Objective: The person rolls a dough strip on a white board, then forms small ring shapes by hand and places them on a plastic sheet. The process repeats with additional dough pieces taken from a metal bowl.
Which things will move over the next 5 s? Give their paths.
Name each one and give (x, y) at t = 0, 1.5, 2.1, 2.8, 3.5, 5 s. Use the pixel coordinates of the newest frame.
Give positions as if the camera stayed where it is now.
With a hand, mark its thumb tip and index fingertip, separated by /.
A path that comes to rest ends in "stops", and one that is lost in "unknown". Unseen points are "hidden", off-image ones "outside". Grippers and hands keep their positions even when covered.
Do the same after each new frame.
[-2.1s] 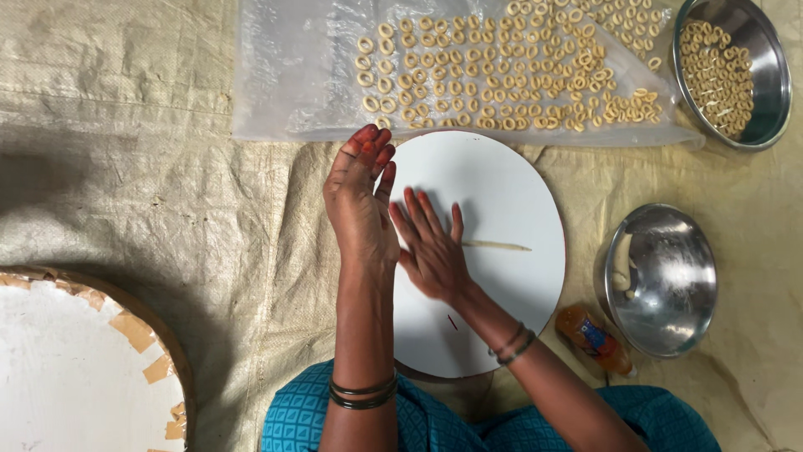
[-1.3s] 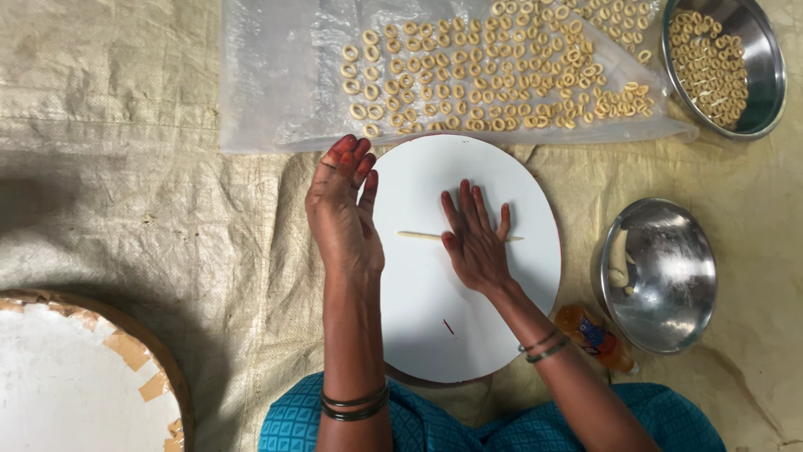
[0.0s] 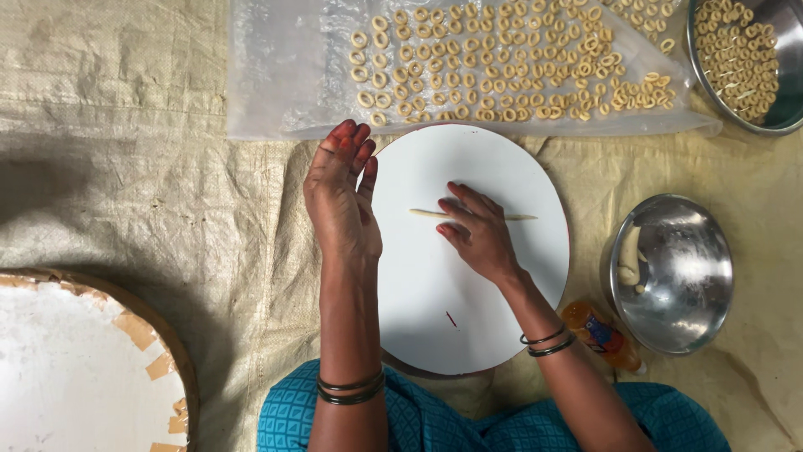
thin dough strip: (473, 216) (526, 212) (526, 210) (527, 219) (523, 233) (520, 241)
small dough ring: hidden hidden hidden (529, 199) (523, 213) (499, 160)
left hand: (336, 140)/(350, 125) (527, 218)/(527, 221) (527, 204)/(531, 212) (526, 212)/(533, 198) (521, 220)/(525, 211) (498, 178)/(499, 157)
right hand: (441, 228)/(443, 208) (524, 227)/(519, 203) (524, 226)/(511, 222) (532, 226)/(515, 224) (522, 233)/(511, 233) (526, 221)/(512, 223)

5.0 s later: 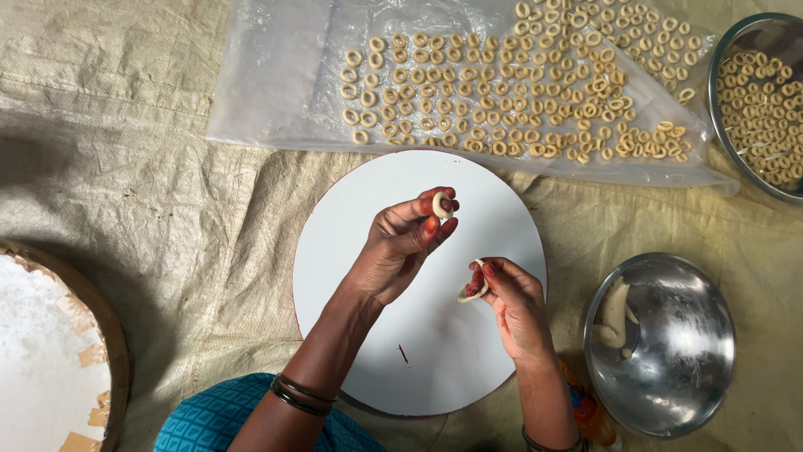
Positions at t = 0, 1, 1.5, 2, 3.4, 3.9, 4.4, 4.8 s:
thin dough strip: (481, 290) (479, 291) (479, 291) (479, 291) (492, 283) (490, 274) (478, 278) (483, 273)
small dough ring: (442, 205) (433, 194) (438, 194) (429, 200) (403, 216) (405, 220) stops
left hand: (433, 224)/(446, 200) (424, 207)/(439, 200) (417, 203)/(436, 200) (407, 195)/(435, 194) (410, 221)/(414, 219) (430, 236)/(435, 225) (470, 278)/(475, 272) (467, 271)/(468, 262)
right hand: (490, 269)/(476, 269) (486, 270)/(472, 270) (486, 271)/(472, 270) (487, 271)/(473, 270) (514, 255)/(494, 255) (487, 268)/(490, 243) (476, 287)/(493, 244) (467, 286)/(470, 271)

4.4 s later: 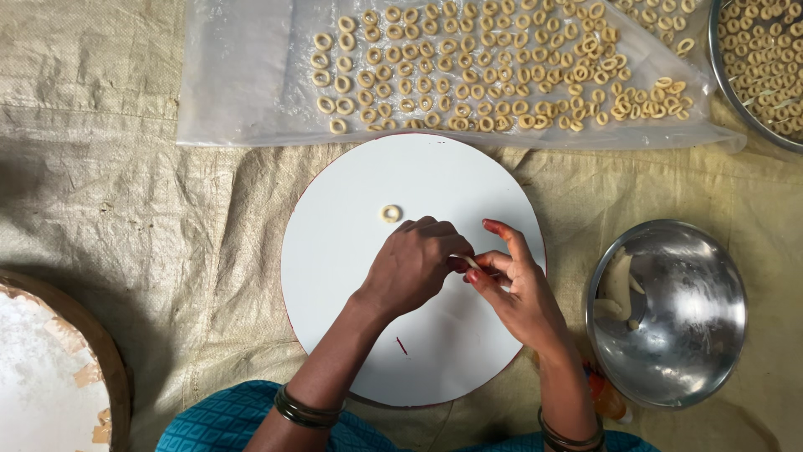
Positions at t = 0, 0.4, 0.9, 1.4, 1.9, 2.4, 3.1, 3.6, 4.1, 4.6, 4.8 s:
thin dough strip: (470, 262) (476, 256) (485, 243) (475, 248) (473, 269) (477, 287) (481, 276) stops
small dough ring: hidden hidden hidden hidden (474, 235) (464, 246) (445, 210) (439, 202) (435, 196) (382, 173) (349, 187)
left hand: (461, 263)/(467, 257) (458, 256)/(460, 246) (460, 247)/(466, 250) (461, 239)/(475, 239) (466, 250)/(475, 237) (446, 251)/(459, 247) (444, 222)/(451, 223) (435, 223)/(443, 207) (431, 216)/(443, 195) (380, 180)/(379, 179) (361, 199)/(367, 198)
right hand: (469, 272)/(485, 225) (461, 271)/(463, 255) (481, 254)/(481, 234) (467, 257)/(463, 250) (464, 264)/(456, 263) (465, 266)/(456, 268) (478, 256)/(465, 256) (471, 257)/(459, 259) stops

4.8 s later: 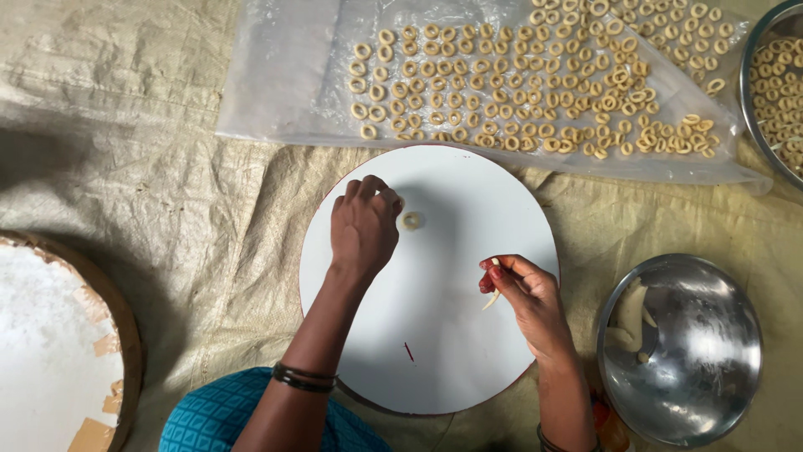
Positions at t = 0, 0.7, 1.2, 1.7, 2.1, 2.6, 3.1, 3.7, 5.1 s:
thin dough strip: (494, 290) (495, 270) (497, 292) (503, 274) (504, 274) (510, 266) (498, 269) (495, 277) (486, 264)
small dough ring: (380, 195) (397, 201) stops
small dough ring: hidden hidden hidden hidden hidden hidden hidden (493, 262) (477, 209)
left hand: (390, 208)/(395, 207) (464, 246)/(464, 235) (479, 284)/(483, 278) (476, 275)/(482, 270) (483, 287)/(479, 278) (485, 262)/(488, 267) (488, 260)/(496, 263) (483, 272)/(494, 262) (463, 229)/(476, 215)
right hand: (492, 270)/(482, 271) (489, 277)/(493, 250) (480, 296)/(502, 254) (498, 278)/(497, 263) (498, 280)/(495, 262) (500, 272)/(503, 257) (489, 276)/(487, 266) (494, 278)/(486, 276) (494, 266)/(482, 268)

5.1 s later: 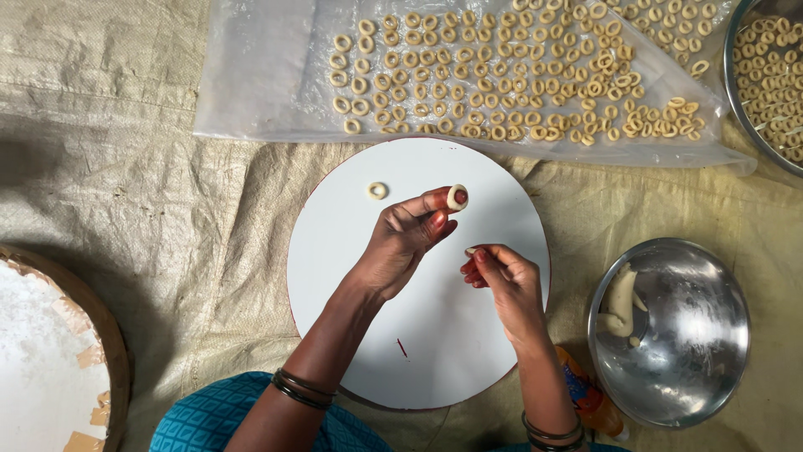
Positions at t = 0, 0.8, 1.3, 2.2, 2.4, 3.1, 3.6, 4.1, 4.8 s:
thin dough strip: (470, 252) (466, 255) (466, 253) (469, 249) (452, 244) hidden hidden (452, 240) (452, 240)
small dough ring: (458, 197) (453, 198) (448, 196) (432, 189) (431, 183) (465, 242) (474, 244) (463, 246) (311, 112)
left hand: (444, 218)/(457, 203) (441, 217)/(453, 201) (425, 198)/(447, 196) (432, 199)/(437, 197) (428, 196)/(435, 195) (453, 250)/(467, 246) (456, 240)/(458, 230) (224, 135)/(231, 113) (171, 135)/(184, 117)
right hand: (478, 254)/(467, 257) (473, 255)/(462, 259) (473, 255)/(462, 258) (468, 252)/(467, 246) (455, 261)/(462, 248) (488, 250)/(469, 235) (489, 250)/(482, 235) (483, 248)/(484, 234) (335, 108)/(338, 97)

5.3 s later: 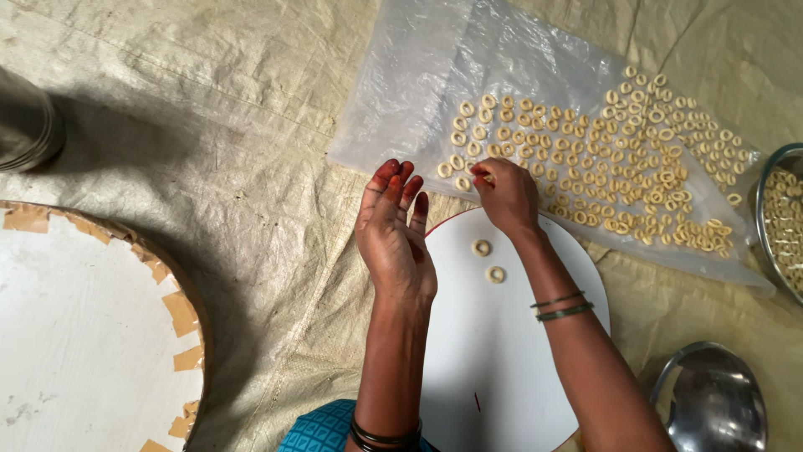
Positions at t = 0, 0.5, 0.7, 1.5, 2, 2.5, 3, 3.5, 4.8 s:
small dough ring: (496, 274) (496, 274) (496, 274) (496, 274) (500, 275) (454, 163) (432, 154) stops
small dough ring: (482, 247) (483, 245) (487, 242) (432, 173) stops
left hand: (394, 179)/(395, 164) (395, 181)/(395, 164) (390, 180)/(390, 165) (385, 181)/(388, 165) (399, 184)/(401, 165) (390, 180)/(394, 167) (390, 176)/(395, 164) (407, 183)/(400, 164) (496, 377)/(507, 288)
right hand: (476, 180)/(475, 172) (486, 248)/(488, 237) (486, 244)/(491, 236) (461, 171)/(459, 159) (507, 281)/(505, 265) (460, 165)/(466, 157) (471, 170)/(475, 151) (531, 344)/(560, 339) (545, 337)/(558, 324)

